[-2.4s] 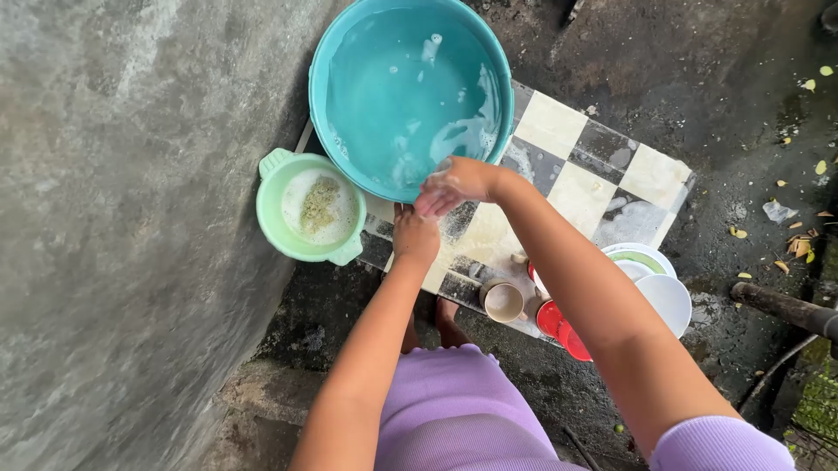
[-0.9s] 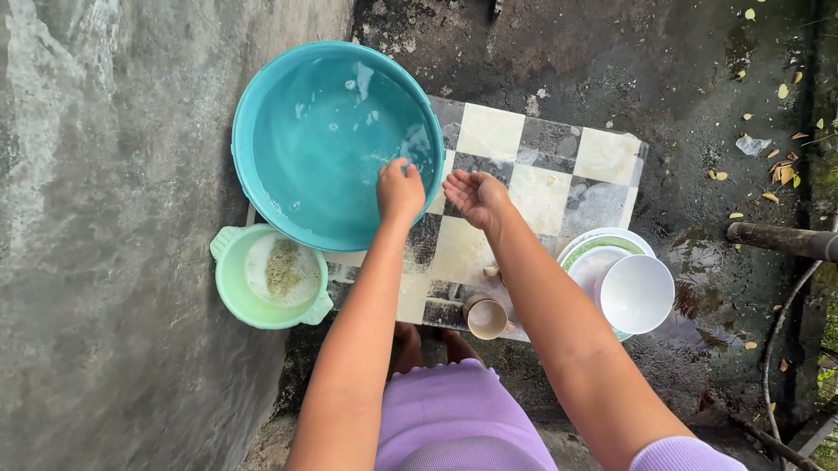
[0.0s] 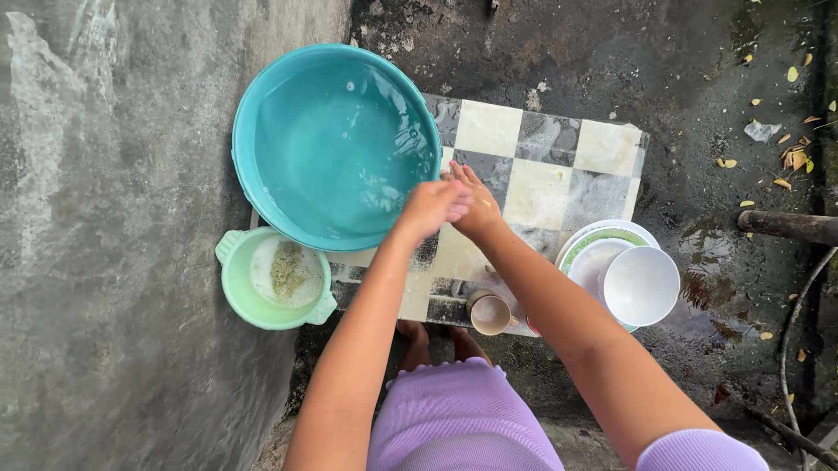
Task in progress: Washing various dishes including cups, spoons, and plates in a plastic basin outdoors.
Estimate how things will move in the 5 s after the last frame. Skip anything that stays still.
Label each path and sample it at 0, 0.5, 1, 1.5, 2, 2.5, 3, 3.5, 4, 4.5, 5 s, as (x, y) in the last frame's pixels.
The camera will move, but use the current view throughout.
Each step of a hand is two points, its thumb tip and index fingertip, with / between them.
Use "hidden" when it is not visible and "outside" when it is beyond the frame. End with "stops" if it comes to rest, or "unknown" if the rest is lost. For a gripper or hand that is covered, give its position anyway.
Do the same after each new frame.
beige ceramic mug: (488, 313) (488, 313) (488, 313) (488, 313) (492, 315) (495, 317) (472, 261) (476, 197) (470, 236) stops
left hand: (457, 184)/(468, 195) (419, 167)/(433, 180) (395, 180)/(385, 176) (434, 203)/(436, 194) (469, 285)/(470, 279) (480, 329)/(484, 321) (466, 279)/(469, 269) (420, 223)/(406, 201) (411, 227)/(410, 206) (410, 231)/(410, 209) (407, 235)/(411, 217)
right hand: (444, 207)/(441, 185) (447, 209)/(451, 201) (443, 188)/(437, 199) (453, 199)/(448, 204) (478, 310)/(478, 293) (492, 353)/(496, 336) (479, 285)/(485, 275) (492, 200)/(487, 194) (468, 260)/(465, 251) (425, 204)/(450, 190) (421, 208)/(430, 199)

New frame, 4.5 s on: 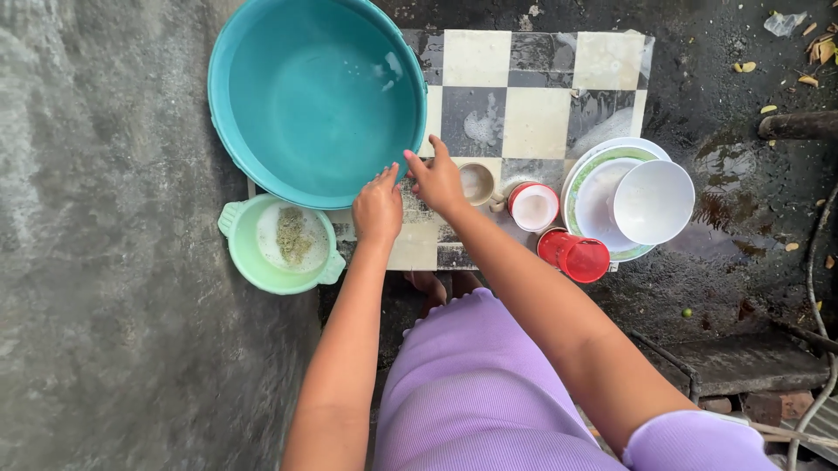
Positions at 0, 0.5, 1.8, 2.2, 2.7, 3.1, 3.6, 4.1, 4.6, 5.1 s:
large teal plastic basin: (318, 99) (318, 99) (363, 148) (371, 156) stops
beige ceramic mug: (474, 183) (474, 183) (474, 183) (474, 183) (474, 183) (484, 168) (499, 130) (502, 140) (504, 137) (498, 133)
left hand: (397, 186)/(394, 164) (394, 191)/(396, 171) (424, 249)/(428, 230) (428, 257)/(434, 238) (432, 257)/(437, 237) (417, 214)/(416, 207) (444, 130)/(454, 131) (409, 130)/(413, 126) (417, 132)/(415, 124) (503, 126)/(516, 131)
right hand: (407, 156)/(432, 136) (404, 161)/(414, 150) (440, 223)/(443, 207) (445, 231)/(450, 215) (479, 229)/(477, 207) (489, 195)/(489, 197) (532, 124)/(516, 123) (547, 126)/(518, 127) (521, 145)/(521, 139) (526, 161)/(524, 152)

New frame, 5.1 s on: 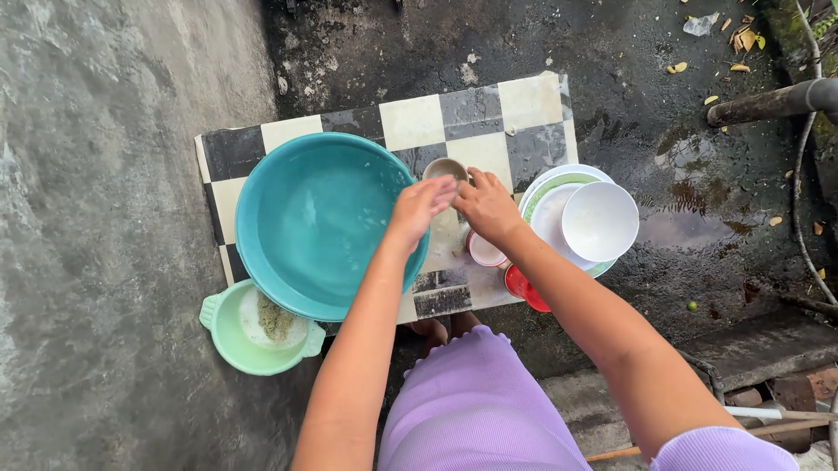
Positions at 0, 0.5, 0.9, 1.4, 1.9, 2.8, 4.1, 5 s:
beige ceramic mug: (445, 178) (451, 185) (457, 179) (462, 185) (454, 185) (352, 229) (347, 216) (347, 216)
translucent plastic cup: (487, 247) (487, 247) (487, 247) (487, 247) (487, 247) (487, 247) (451, 197) (459, 180)
left hand: (433, 180)/(449, 180) (373, 196)/(383, 191) (378, 202)/(381, 195) (438, 176)/(449, 169) (417, 212)/(420, 200) (373, 234)/(336, 227) (380, 193)/(391, 192) (369, 203)/(372, 198)
right hand: (463, 205)/(459, 198) (471, 169)/(456, 178) (475, 202)/(469, 199) (470, 200)/(474, 194) (482, 171)/(463, 177) (478, 284)/(485, 260) (466, 226)/(450, 212) (488, 171)/(477, 175)

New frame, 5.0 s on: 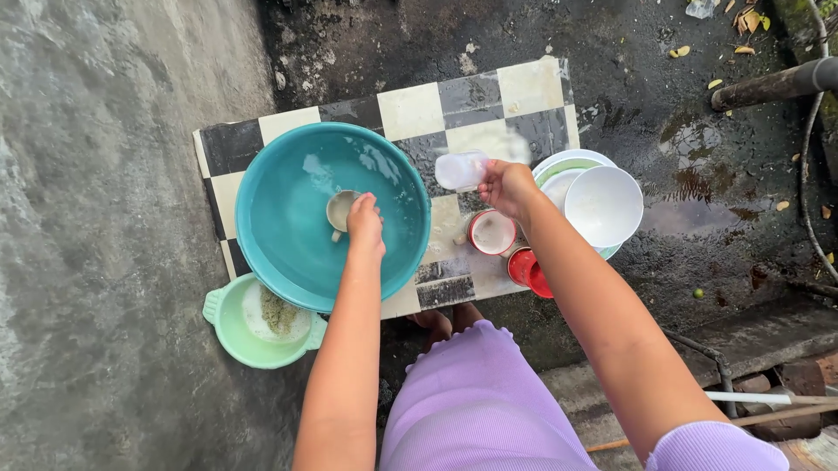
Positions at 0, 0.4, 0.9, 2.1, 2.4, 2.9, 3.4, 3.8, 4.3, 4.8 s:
translucent plastic cup: (461, 171) (466, 174) (460, 183) (474, 175) (472, 176) (473, 180) (470, 160) (468, 172) (399, 201) (288, 220)
left hand: (370, 197)/(373, 192) (432, 164)/(446, 161) (379, 191)/(397, 188) (373, 198)/(375, 195) (431, 176)/(446, 179) (418, 177)/(424, 168) (412, 168)/(424, 166) (420, 156)/(427, 146) (418, 222)/(384, 189) (319, 223)/(268, 219)
right hand: (489, 162)/(479, 166) (492, 165)/(483, 171) (477, 207)/(464, 200) (496, 176)/(491, 174) (484, 206)/(467, 193) (498, 170)/(492, 175) (493, 175)/(483, 177) (499, 173)/(493, 171) (436, 202)/(430, 176) (476, 252)/(483, 231)

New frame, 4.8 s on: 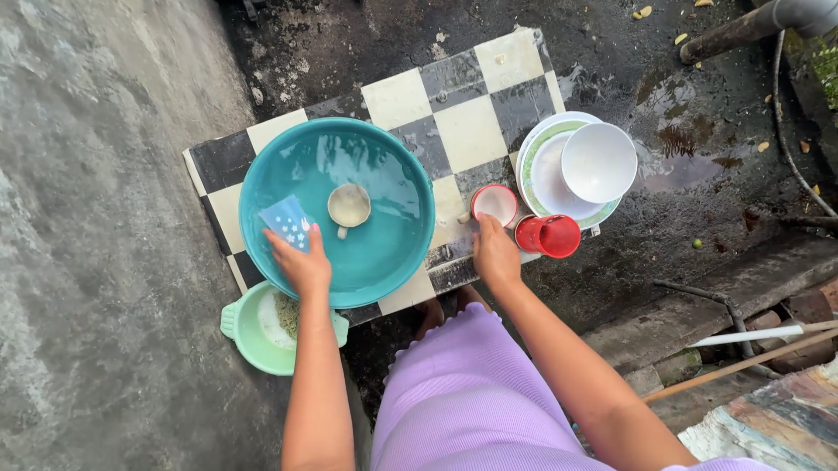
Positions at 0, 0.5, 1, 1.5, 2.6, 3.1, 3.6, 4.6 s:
translucent plastic cup: (287, 225) (335, 172) stops
red cup with white interior: (494, 205) (502, 195) (474, 165) (474, 151) (482, 151) (481, 159) (478, 165) (493, 142)
left hand: (317, 228)/(266, 230) (402, 222)/(376, 194) (371, 179)/(385, 179) (379, 167)/(381, 159) (375, 183)/(380, 179) (388, 176)/(405, 174) (400, 165)/(404, 157) (378, 185)/(376, 178)
right hand: (477, 235)/(481, 214) (489, 221)/(487, 212) (492, 171)/(486, 165) (487, 160)/(481, 153) (501, 156)/(498, 157) (486, 193)/(476, 188) (484, 179)/(481, 174) (497, 172)/(493, 168)

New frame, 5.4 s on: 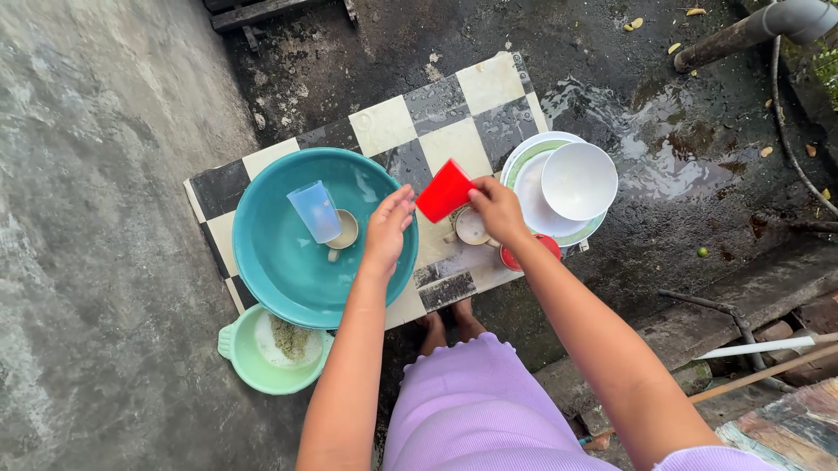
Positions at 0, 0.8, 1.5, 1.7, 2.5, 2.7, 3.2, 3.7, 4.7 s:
red cup with white interior: (445, 191) (365, 237) (267, 282) (257, 228) stops
beige ceramic mug: (473, 225) (473, 225) (459, 226) (436, 220) (434, 196) (427, 195) (428, 197) (425, 206) (445, 214)
left hand: (403, 204)/(409, 187) (346, 256)/(351, 250) (318, 281)/(271, 277) (354, 260)/(351, 252) (363, 213)/(366, 205) (346, 224)/(353, 220) (398, 193)/(416, 186) (355, 222)/(361, 218) (369, 235)/(374, 232)
right hand: (471, 192)/(469, 191) (446, 246)/(454, 228) (456, 239)/(459, 236) (454, 222)/(451, 220) (466, 194)/(454, 197) (444, 215)/(444, 204) (453, 219)/(443, 213) (443, 220)/(442, 209) (469, 209)/(460, 212)

